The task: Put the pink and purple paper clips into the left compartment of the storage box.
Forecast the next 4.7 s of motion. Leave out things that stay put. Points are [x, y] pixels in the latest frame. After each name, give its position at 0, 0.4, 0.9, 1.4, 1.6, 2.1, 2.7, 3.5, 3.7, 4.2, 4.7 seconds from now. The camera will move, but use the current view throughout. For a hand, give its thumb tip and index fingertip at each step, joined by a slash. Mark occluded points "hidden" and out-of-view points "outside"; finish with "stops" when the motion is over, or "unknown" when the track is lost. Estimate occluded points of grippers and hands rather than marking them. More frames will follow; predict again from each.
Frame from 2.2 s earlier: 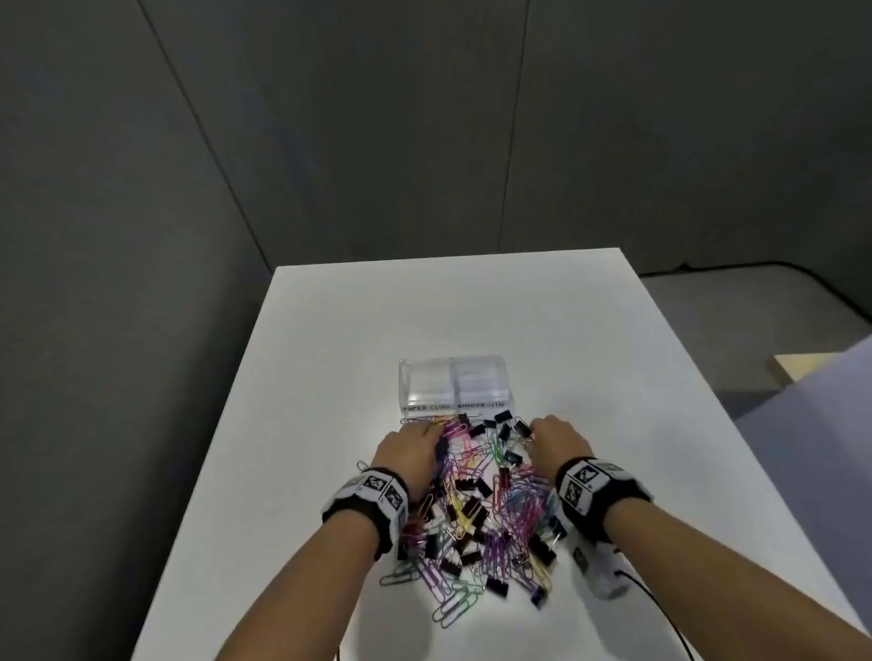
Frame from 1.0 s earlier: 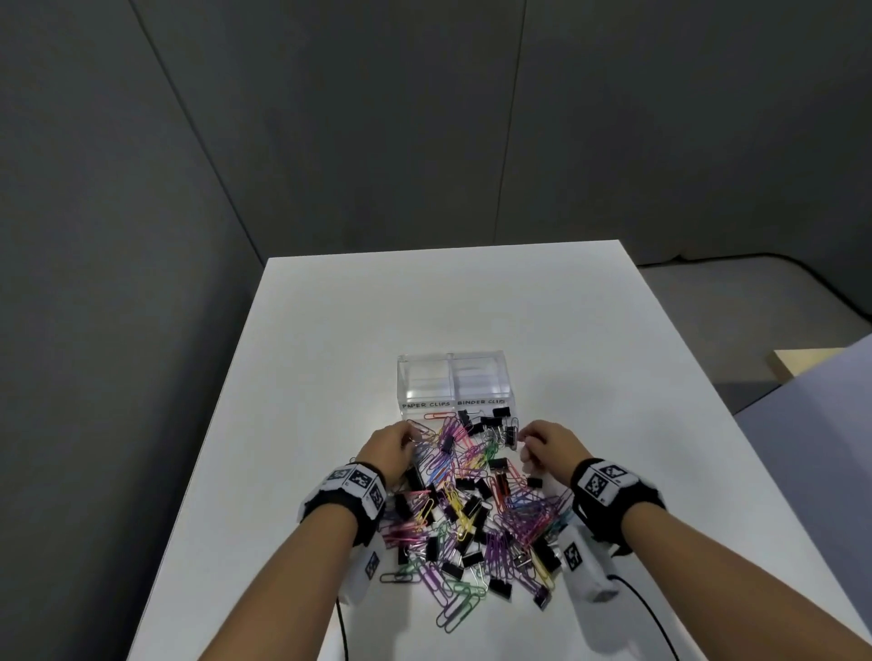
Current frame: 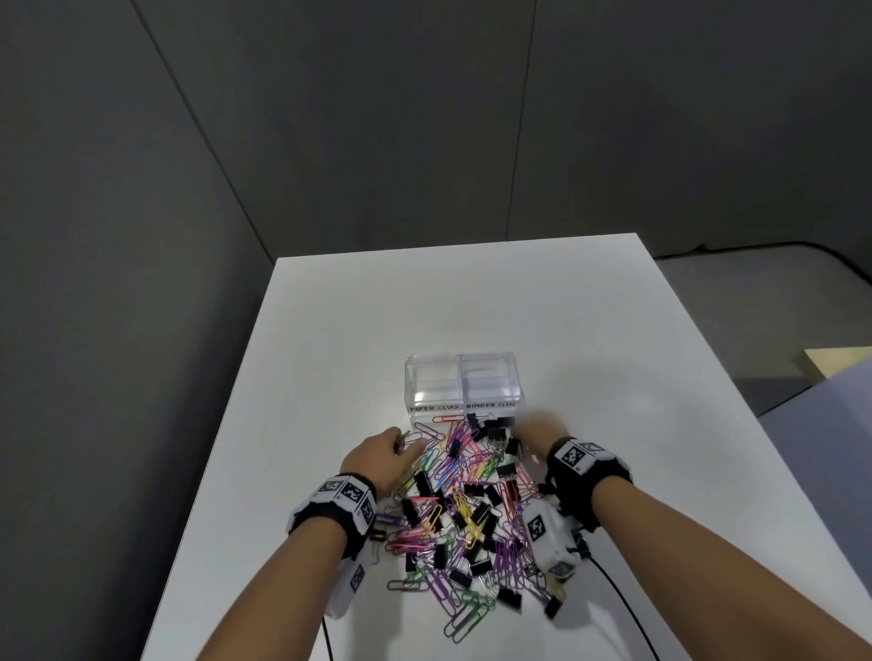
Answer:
bunch of pink and purple paper clips: hidden hidden hidden hidden hidden [398, 448] [379, 474] [408, 472] [414, 471] [405, 466] [396, 403]
bunch of pink paper clips: hidden hidden hidden hidden hidden [535, 457] [524, 440] [480, 452] [474, 444] [452, 415] [430, 386]
left hand: [420, 437]/[400, 457] [402, 448]/[417, 427] [432, 445]/[424, 421] [428, 444]/[419, 437] [423, 443]/[419, 440] [405, 443]/[387, 453] [379, 458]/[365, 465] [404, 471]/[405, 464] [412, 474]/[412, 457] [407, 472]/[399, 466] [395, 398]/[390, 396]
right hand: [516, 432]/[526, 436] [543, 438]/[539, 438] [516, 467]/[531, 472] [523, 467]/[528, 477] [532, 464]/[533, 474] [526, 462]/[540, 458] [526, 448]/[525, 433] [480, 450]/[480, 445] [492, 447]/[466, 436] [487, 447]/[485, 452] [441, 377]/[430, 366]

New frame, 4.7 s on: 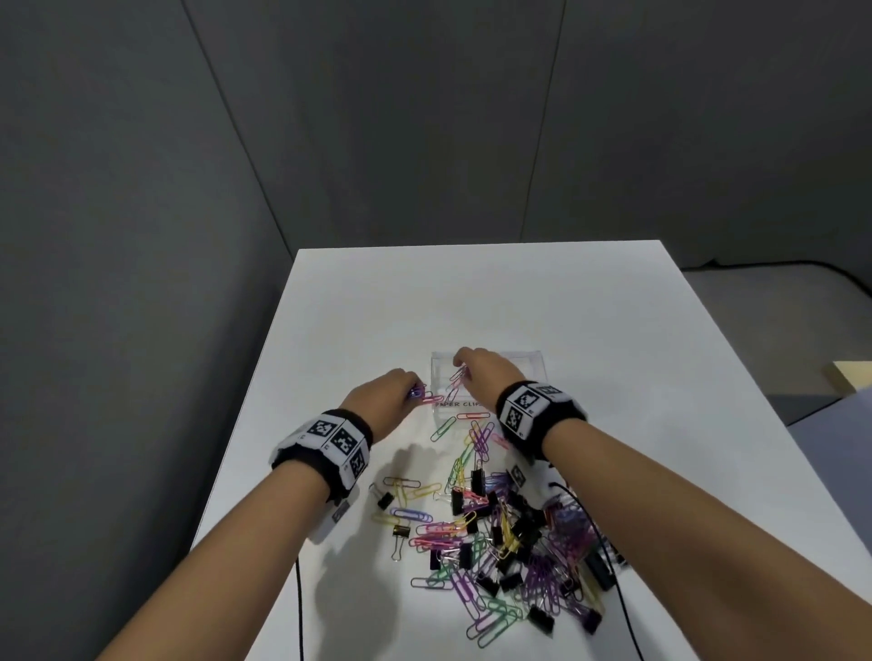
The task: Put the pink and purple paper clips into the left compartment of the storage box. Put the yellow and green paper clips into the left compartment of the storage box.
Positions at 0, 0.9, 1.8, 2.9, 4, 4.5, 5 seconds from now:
bunch of pink and purple paper clips: [424, 395] [452, 386] stops
left hand: [423, 390]/[417, 388] [480, 419]/[476, 414] [464, 440]/[466, 436] [456, 421]/[429, 437] [439, 478]/[449, 451] [456, 473]/[452, 454] [417, 448]/[421, 444]
right hand: [469, 371]/[457, 361] [508, 447]/[507, 442] [518, 430]/[520, 437] [509, 450]/[510, 449] [510, 451]/[514, 428] [496, 482]/[502, 471] [507, 462]/[512, 458]

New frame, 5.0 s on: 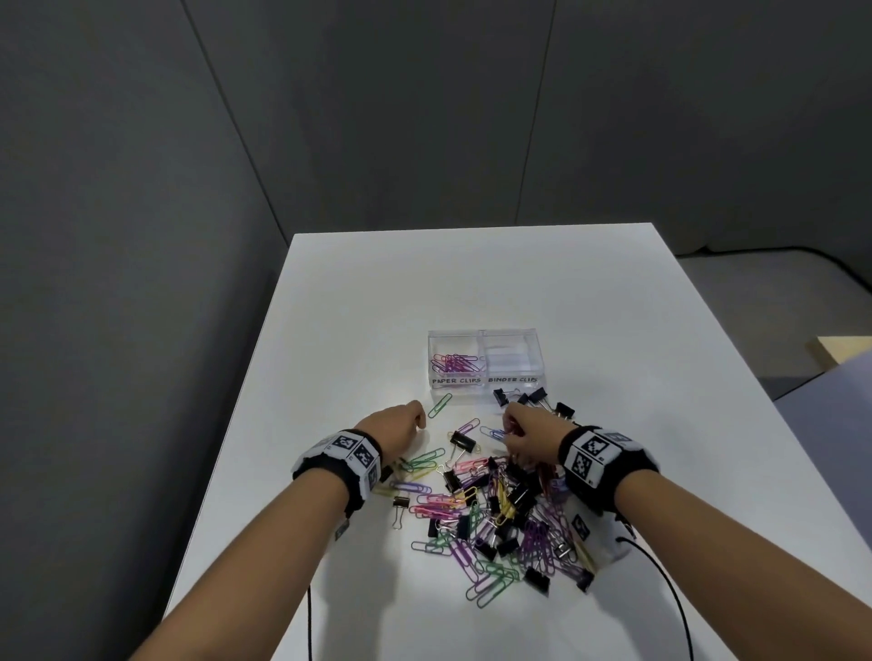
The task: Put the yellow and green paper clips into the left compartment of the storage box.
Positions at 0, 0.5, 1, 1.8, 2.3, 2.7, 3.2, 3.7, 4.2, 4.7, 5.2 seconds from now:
bunch of yellow and mixed-color paper clips: [447, 430] [442, 418] [437, 406] [468, 362] [455, 364] stops
small bunch of purple and blue paper clips: [496, 433] [500, 423] [459, 347] hidden hidden hidden hidden hidden hidden hidden hidden
bunch of red and green paper clips: hidden hidden hidden hidden hidden hidden hidden [507, 406] [543, 418] [536, 420] [529, 422]
left hand: [416, 423]/[420, 420] [433, 456]/[428, 447] [435, 415]/[431, 402] [470, 355]/[474, 347] [470, 421]/[463, 414] [456, 425]/[461, 396] [454, 425]/[458, 424] [373, 418]/[374, 415] [399, 446]/[392, 445] [380, 435]/[394, 428] [421, 470]/[419, 460]
right hand: [504, 434]/[508, 430] [504, 418]/[501, 417] [469, 341]/[458, 332] [526, 422]/[518, 417] [530, 445]/[519, 441] [503, 437]/[500, 431] [503, 435]/[502, 428] [513, 410]/[503, 400] [545, 420]/[538, 418] [540, 453]/[518, 426] [532, 443]/[528, 435]

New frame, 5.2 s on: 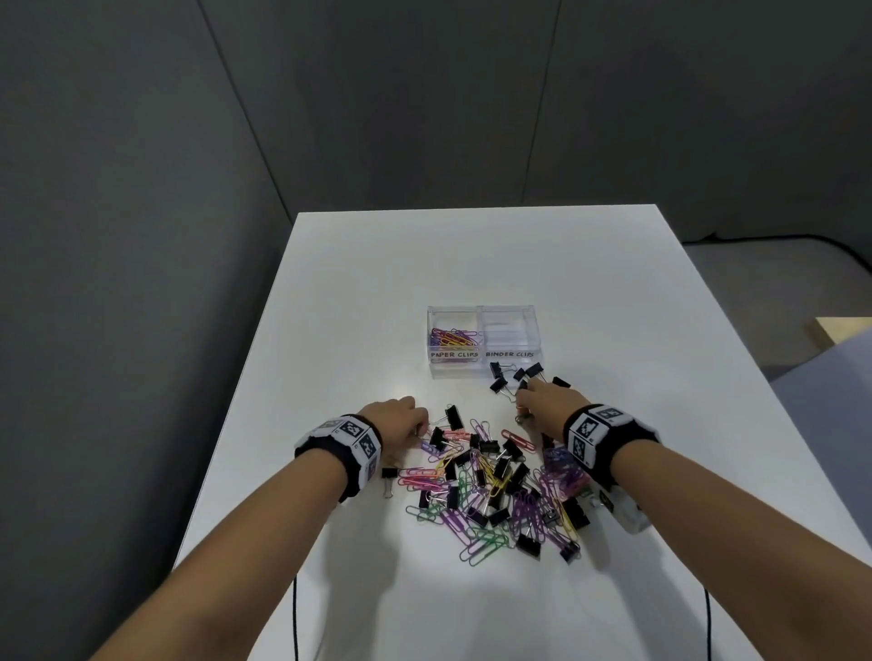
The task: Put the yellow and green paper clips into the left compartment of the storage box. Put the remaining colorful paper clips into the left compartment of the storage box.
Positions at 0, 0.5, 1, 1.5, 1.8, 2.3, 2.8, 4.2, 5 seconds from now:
bunch of red and green paper clips: [523, 393] [516, 395] [517, 407] [517, 418] [518, 425] [486, 373] [455, 322] [453, 334] [453, 334]
left hand: [418, 438]/[417, 429] [414, 417]/[421, 411] [420, 415]/[433, 406] [459, 418]/[459, 417] [465, 409]/[458, 405] [455, 384]/[448, 389] [411, 352]/[419, 348] [455, 373]/[465, 366] [473, 376]/[466, 359]
right hand: [526, 414]/[523, 407] [520, 396]/[520, 391] [519, 413]/[529, 414] [517, 433]/[525, 426] [519, 429]/[527, 427] [517, 411]/[519, 416] [450, 325]/[453, 303] [521, 420]/[522, 418] [546, 388]/[544, 380]

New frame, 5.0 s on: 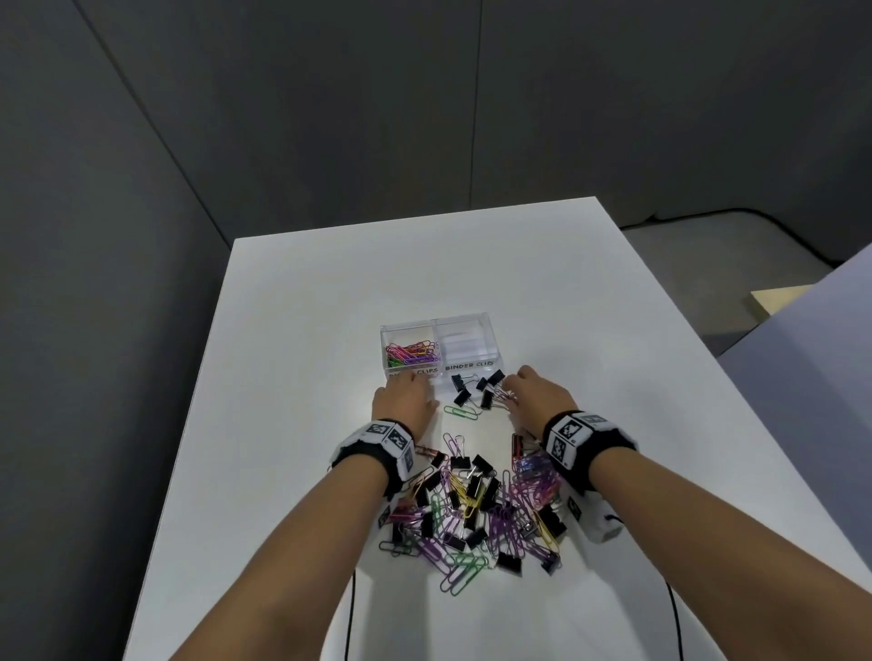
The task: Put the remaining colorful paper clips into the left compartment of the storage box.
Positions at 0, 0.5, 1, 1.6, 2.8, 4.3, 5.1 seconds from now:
bunch of multicolored paper clips: hidden hidden hidden hidden hidden [531, 419] [520, 446]
left hand: [434, 394]/[426, 375] [433, 402]/[438, 395] [451, 431]/[473, 408] [416, 456]/[441, 427] [452, 442]/[449, 437] [490, 407]/[465, 424] [455, 426]/[454, 423]
right hand: [509, 396]/[506, 387] [499, 412]/[500, 413] [562, 406]/[554, 402] [532, 473]/[545, 465] [479, 419]/[487, 419] [541, 412]/[530, 422] [520, 451]/[521, 448]

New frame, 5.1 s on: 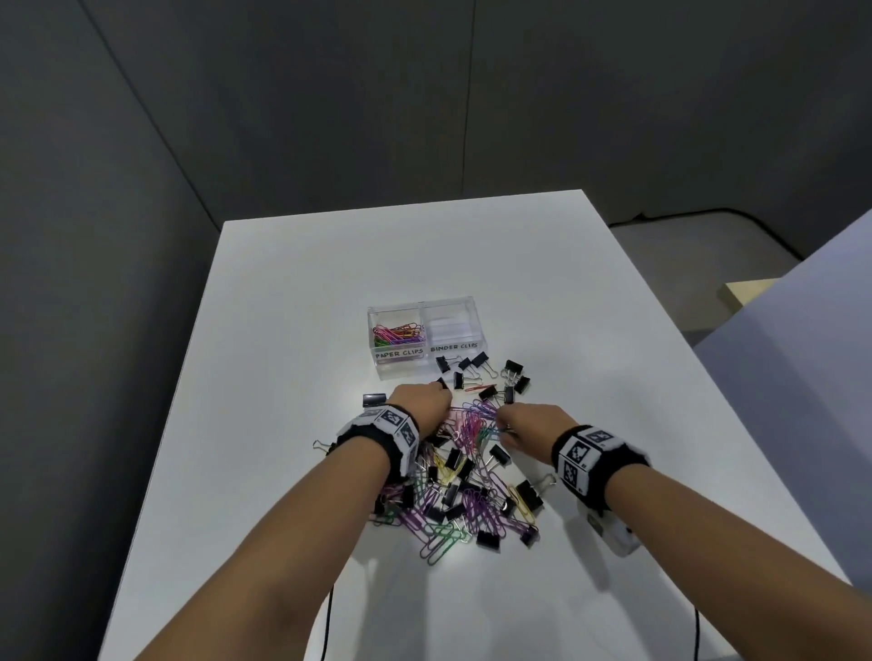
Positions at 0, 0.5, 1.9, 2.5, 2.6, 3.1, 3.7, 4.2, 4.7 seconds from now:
bunch of multicolored paper clips: [501, 424] [444, 337] [397, 334] stops
left hand: [439, 404]/[438, 402] [373, 350]/[377, 360] [468, 409]/[472, 395] [440, 410]/[453, 398] [447, 416]/[460, 397] [444, 415]/[448, 400] [431, 405]/[437, 403] [442, 392]/[419, 406] [411, 401]/[394, 422]
right hand: [501, 428]/[502, 426] [441, 336]/[444, 336] [481, 403]/[485, 393] [480, 418]/[486, 402] [477, 416]/[487, 402] [482, 414]/[490, 405] [491, 406]/[485, 406] [499, 390]/[494, 397] [513, 437]/[480, 398]

